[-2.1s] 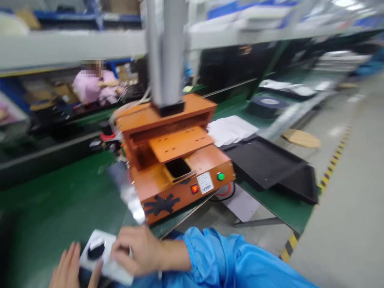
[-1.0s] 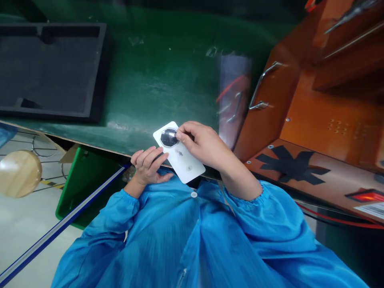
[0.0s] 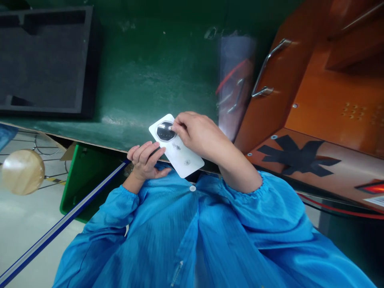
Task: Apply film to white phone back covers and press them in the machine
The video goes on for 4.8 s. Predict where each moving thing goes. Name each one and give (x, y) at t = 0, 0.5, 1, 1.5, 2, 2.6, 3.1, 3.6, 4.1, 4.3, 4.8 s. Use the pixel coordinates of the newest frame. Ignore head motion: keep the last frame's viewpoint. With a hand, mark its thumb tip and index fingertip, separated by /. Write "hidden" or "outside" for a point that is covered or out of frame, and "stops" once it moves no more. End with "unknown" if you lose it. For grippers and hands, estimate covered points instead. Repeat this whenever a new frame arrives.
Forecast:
left hand: (171, 171)/(161, 149) (171, 171)/(158, 148) (170, 170)/(158, 149) (171, 169)/(161, 149) (172, 169)/(160, 149) (170, 168)/(161, 149) (171, 169)/(162, 148) (171, 169)/(161, 149) (171, 168)/(160, 149) (171, 169)/(162, 149) (158, 160)/(159, 143)
right hand: (174, 127)/(175, 131) (174, 125)/(175, 130) (173, 126)/(174, 129) (175, 125)/(173, 128) (174, 125)/(174, 127) (174, 123)/(174, 125) (175, 123)/(174, 126) (176, 124)/(175, 126) (176, 124)/(175, 126) (182, 122)/(177, 123) (188, 121)/(184, 129)

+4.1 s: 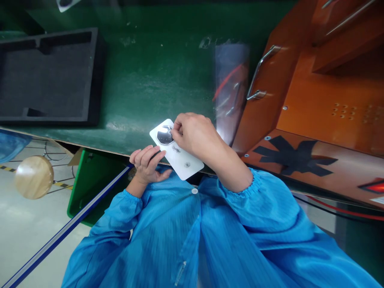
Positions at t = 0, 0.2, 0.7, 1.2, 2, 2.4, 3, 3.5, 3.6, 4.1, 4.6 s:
white phone back cover: (176, 150) (177, 151) (175, 151) (169, 144) (176, 151) (175, 151) (174, 151) (174, 152) (174, 151) (171, 150) (352, 179)
left hand: (172, 171)/(161, 153) (172, 172)/(163, 153) (158, 162)/(159, 147) (148, 144)/(154, 146) (161, 163)/(156, 150) (168, 167)/(162, 152) (167, 166)/(162, 153) (167, 166)/(162, 153) (167, 166)/(162, 152) (166, 164)/(160, 152) (146, 154)/(138, 131)
right hand: (176, 129)/(175, 130) (181, 126)/(177, 128) (185, 126)/(181, 133) (161, 161)/(154, 159) (172, 128)/(176, 136) (170, 132)/(173, 138) (172, 132)/(175, 138) (173, 133)/(174, 138) (173, 133)/(174, 138) (178, 156)/(179, 146) (360, 225)/(353, 209)

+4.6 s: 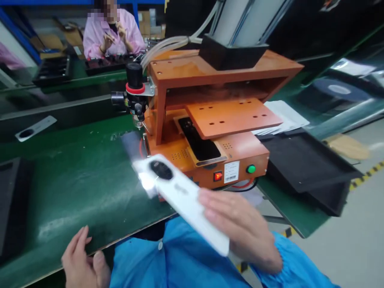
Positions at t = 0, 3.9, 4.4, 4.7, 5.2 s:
white phone back cover: (185, 200) hidden hidden hidden (213, 161)
white phone back cover: (36, 128) (73, 134) (77, 149) (80, 160) (87, 185)
left hand: (95, 250)/(81, 229) (86, 129)/(78, 128) unknown
right hand: (205, 221)/(190, 217) (130, 235)/(129, 220) (134, 216)/(133, 210) unknown

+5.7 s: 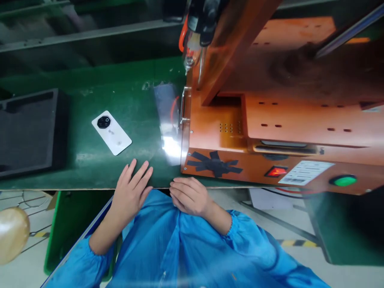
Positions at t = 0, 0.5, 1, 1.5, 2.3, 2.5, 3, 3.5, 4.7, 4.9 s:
white phone back cover: (112, 133) (112, 133) (112, 133) (112, 133) (112, 133) (112, 133) (112, 133) (117, 147) (138, 169) (141, 169)
clear plastic film sheet: (172, 146) (172, 146) (161, 149) (162, 150) (160, 147) (160, 148) (160, 152) stops
left hand: (151, 185)/(154, 169) (156, 178)/(162, 165) (142, 174)/(146, 163) (153, 170)/(153, 157) (149, 164)/(148, 165) (149, 164)/(149, 165) (164, 196)/(158, 163) (133, 173)/(121, 154) (148, 198)/(134, 177) (146, 193)/(136, 176)
right hand: (171, 195)/(169, 192) (170, 196)/(169, 193) (170, 195)/(169, 195) (168, 194)/(166, 194) (150, 165)/(152, 164) (150, 166)/(150, 164) (155, 191)/(160, 197) (131, 158)/(136, 161) (128, 153)/(132, 158) (127, 154)/(131, 159)

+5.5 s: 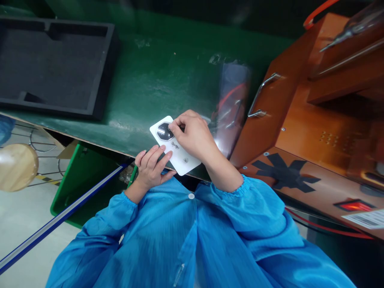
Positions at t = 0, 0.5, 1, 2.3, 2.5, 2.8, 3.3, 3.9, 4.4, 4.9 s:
white phone back cover: outside outside outside outside outside outside outside (239, 208) (238, 209) (236, 202)
white phone back cover: (175, 146) (174, 146) (173, 147) (222, 192) (319, 217) outside outside outside outside outside
left hand: (174, 172)/(170, 152) (174, 172)/(170, 152) (174, 172)/(169, 152) (264, 139)/(251, 122) unknown
right hand: (171, 125)/(173, 131) (171, 124)/(172, 130) (171, 125)/(171, 130) (288, 260)/(267, 236) outside/(372, 280) outside outside outside unknown

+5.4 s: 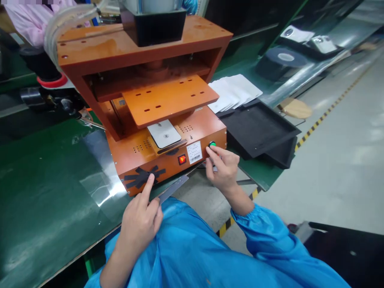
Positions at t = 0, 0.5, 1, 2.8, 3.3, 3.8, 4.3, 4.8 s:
white phone back cover: (170, 190) (168, 191) (166, 192) (210, 96) (210, 96) hidden hidden hidden
white phone back cover: (163, 132) (162, 130) (173, 136) stops
clear plastic film sheet: (103, 186) (103, 186) (103, 186) (103, 186) (103, 186) (103, 186) (105, 192) (88, 200)
right hand: (209, 158)/(207, 148) (174, 151)/(166, 135) (189, 150)/(195, 130) (212, 94)/(215, 96) (224, 93)/(224, 88) (165, 211)/(162, 217) (129, 226)/(127, 226) (129, 225)/(126, 224)

